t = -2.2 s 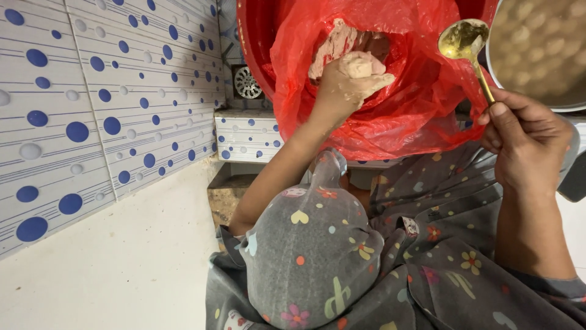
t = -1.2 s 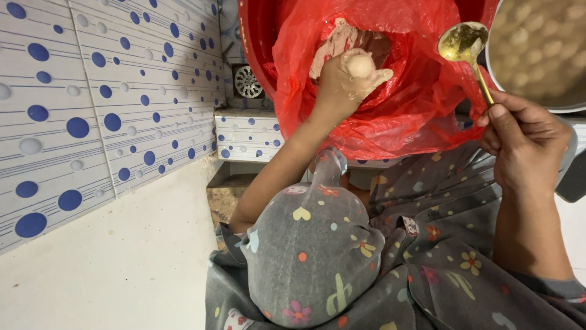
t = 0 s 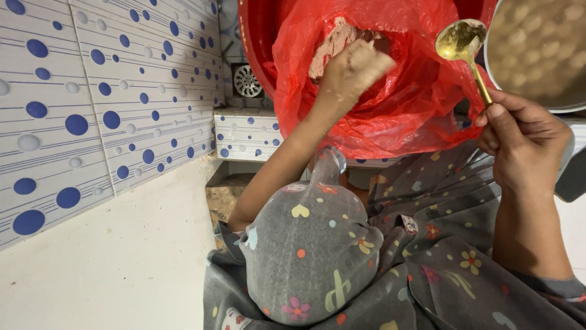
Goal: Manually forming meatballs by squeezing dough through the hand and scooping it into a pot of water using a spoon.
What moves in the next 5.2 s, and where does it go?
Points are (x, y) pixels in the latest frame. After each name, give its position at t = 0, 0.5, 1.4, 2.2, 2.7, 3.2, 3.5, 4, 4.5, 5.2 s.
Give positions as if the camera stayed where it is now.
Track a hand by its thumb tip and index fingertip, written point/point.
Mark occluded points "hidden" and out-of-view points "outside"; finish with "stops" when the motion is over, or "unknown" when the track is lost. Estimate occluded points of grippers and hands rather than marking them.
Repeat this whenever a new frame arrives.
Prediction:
gold metal spoon: (468, 54) (419, 57) (395, 90) outside (585, 14) (567, 32) (561, 26) (583, 51) outside outside
handful of beige dough: (366, 62) (366, 70) (357, 78) (356, 84) (353, 82) (339, 75) (328, 52) (320, 52) (323, 51) (329, 68)
beige meatball: hidden (362, 64) (378, 83) hidden hidden hidden hidden hidden hidden hidden
left hand: (383, 64)/(371, 65) (395, 80)/(383, 68) (377, 84)/(373, 83) (368, 82)/(346, 86) (368, 82)/(346, 85) (345, 86)/(347, 67) (336, 68)/(329, 60) (322, 62)/(320, 52) (325, 58)/(320, 50) (342, 108)/(325, 87)
right hand: (492, 106)/(491, 95) (460, 106)/(451, 91) (436, 118)/(424, 109) outside outside (555, 102)/(554, 82) (557, 95)/(537, 103) (575, 91)/(568, 80) outside outside

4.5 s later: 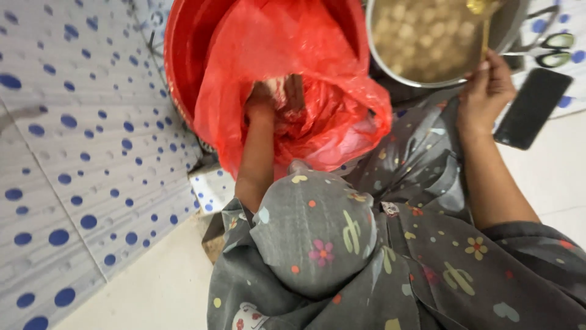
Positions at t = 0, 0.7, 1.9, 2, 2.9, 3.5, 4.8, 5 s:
gold metal spoon: (486, 18) outside (450, 27) (448, 24) (441, 39) (441, 14) (431, 19) (431, 20)
handful of beige dough: (266, 90) (268, 106) (274, 117) (276, 119) (250, 119) (255, 106) (261, 101) (265, 100)
left hand: (268, 95)/(263, 89) (291, 134)/(272, 121) (289, 104)/(272, 110) (289, 106)/(272, 114) (266, 114)/(268, 104) (247, 77)/(252, 98) (274, 87)/(257, 83) (266, 79)/(259, 86)
right hand: (487, 62)/(485, 50) (560, 106)/(544, 110) (439, 72)/(422, 68) (437, 71)/(417, 68) (437, 69)/(415, 68) (434, 66)/(416, 68) (425, 66)/(418, 75) (424, 65)/(417, 74)

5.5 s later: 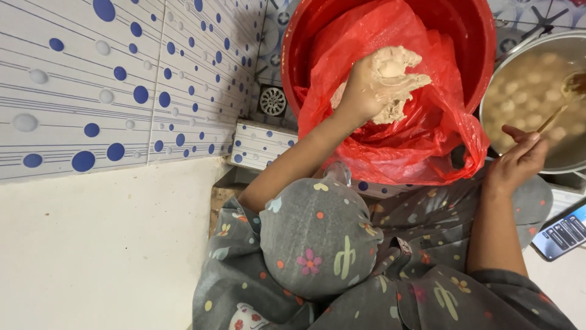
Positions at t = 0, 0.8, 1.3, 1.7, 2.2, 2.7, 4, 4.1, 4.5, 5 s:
gold metal spoon: (570, 100) (484, 67) (436, 50) (419, 59) (476, 88) outside (580, 117) (578, 119) (581, 117) (580, 114)
handful of beige dough: (394, 82) (396, 82) (392, 85) (392, 83) (400, 80) (381, 108) (356, 97) (358, 95) (389, 110) (370, 105)
beige meatball: (390, 68) (395, 69) (396, 65) (395, 62) (462, 74) outside hidden hidden hidden hidden
left hand: (418, 89)/(410, 62) (417, 79)/(416, 60) (421, 84)/(414, 76) (416, 74)/(413, 70) (413, 80)/(401, 86) (396, 106)/(374, 111) (363, 107)/(359, 105) (362, 106)/(353, 108) (395, 116)/(385, 108) (381, 104)/(379, 89)
right hand: (538, 136)/(519, 140) (507, 116)/(506, 101) (479, 94)/(465, 77) (457, 102)/(444, 82) (507, 125)/(502, 116) outside (570, 153)/(569, 144) (570, 154)/(569, 144) (571, 152)/(570, 143) (569, 148)/(568, 140)

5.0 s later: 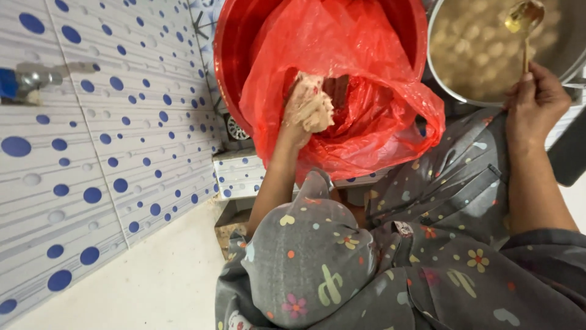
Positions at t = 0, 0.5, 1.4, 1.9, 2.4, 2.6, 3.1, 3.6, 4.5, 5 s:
gold metal spoon: (526, 31) (525, 31) (525, 31) (519, 29) (518, 28) (519, 28) (518, 28) (526, 34) (517, 24) (387, 35)
handful of beige dough: (311, 105) (313, 113) (318, 108) (313, 101) (315, 105) (316, 98) (307, 100) (298, 104) (311, 80) (305, 80)
beige meatball: hidden hidden (308, 96) (305, 95) (303, 95) (305, 85) (298, 92) hidden hidden (301, 78)
left hand: (320, 100)/(314, 86) (329, 102)/(320, 105) (333, 98)/(319, 93) (326, 88)/(322, 88) (326, 96)/(316, 89) (321, 93)/(312, 76) (326, 94)/(309, 80) (301, 69)/(306, 76) (303, 61)/(321, 62) (331, 80)/(315, 73)
right hand: (528, 71)/(525, 62) (528, 72)/(522, 60) (532, 71)/(526, 61) (534, 69)/(515, 92) (533, 70)/(521, 71) (535, 69)/(517, 90) (533, 71)/(526, 60) (530, 75)/(526, 63) (520, 85)/(523, 59) (433, 82)/(428, 69)

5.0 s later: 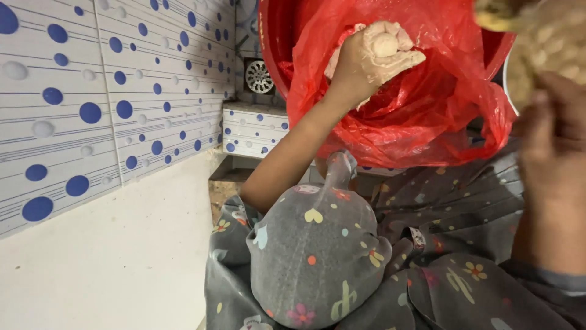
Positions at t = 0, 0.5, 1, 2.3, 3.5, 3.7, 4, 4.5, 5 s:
gold metal spoon: (508, 23) (420, 23) (412, 60) outside outside outside outside outside outside
handful of beige dough: (388, 50) (385, 48) (382, 66) (364, 71) (349, 68) (348, 58) (372, 80) (374, 86) (381, 89)
beige meatball: (385, 45) (378, 31) (392, 53) hidden hidden hidden hidden hidden hidden
left hand: (423, 59)/(404, 44) (396, 40)/(402, 36) (389, 60)/(387, 66) (374, 78)/(361, 74) (363, 77)/(344, 42) (346, 93)/(347, 63) (373, 94)/(373, 86) (386, 66)/(389, 73) (404, 86)/(391, 78)
right hand: (544, 97)/(537, 80) (459, 75)/(449, 52) (447, 97)/(435, 92) outside outside outside outside outside outside

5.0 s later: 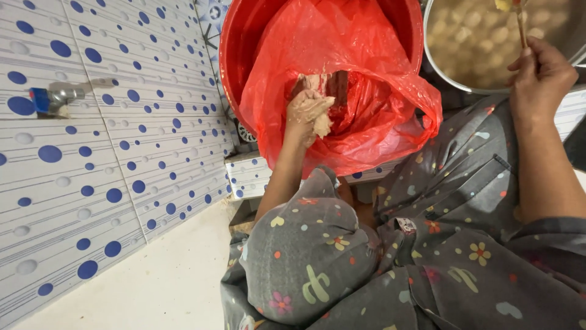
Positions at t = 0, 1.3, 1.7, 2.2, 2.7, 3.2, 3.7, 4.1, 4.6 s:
handful of beige dough: (315, 110) (312, 104) (311, 101) (312, 106) (313, 101) (314, 99) (312, 97) (310, 101) (305, 99)
left hand: (332, 101)/(318, 99) (323, 93)/(316, 95) (325, 93)/(317, 80) (327, 97)/(318, 101) (320, 90)/(318, 89) (325, 92)/(313, 94) (328, 92)/(312, 77) (325, 95)/(314, 89) (325, 93)/(312, 82)
right hand: (527, 49)/(521, 38) (532, 48)/(528, 36) (533, 47)/(528, 37) (534, 47)/(530, 37) (537, 46)/(531, 36) (543, 42)/(530, 45) (533, 64)/(519, 84) (517, 63)/(511, 77) (515, 64)/(500, 82)

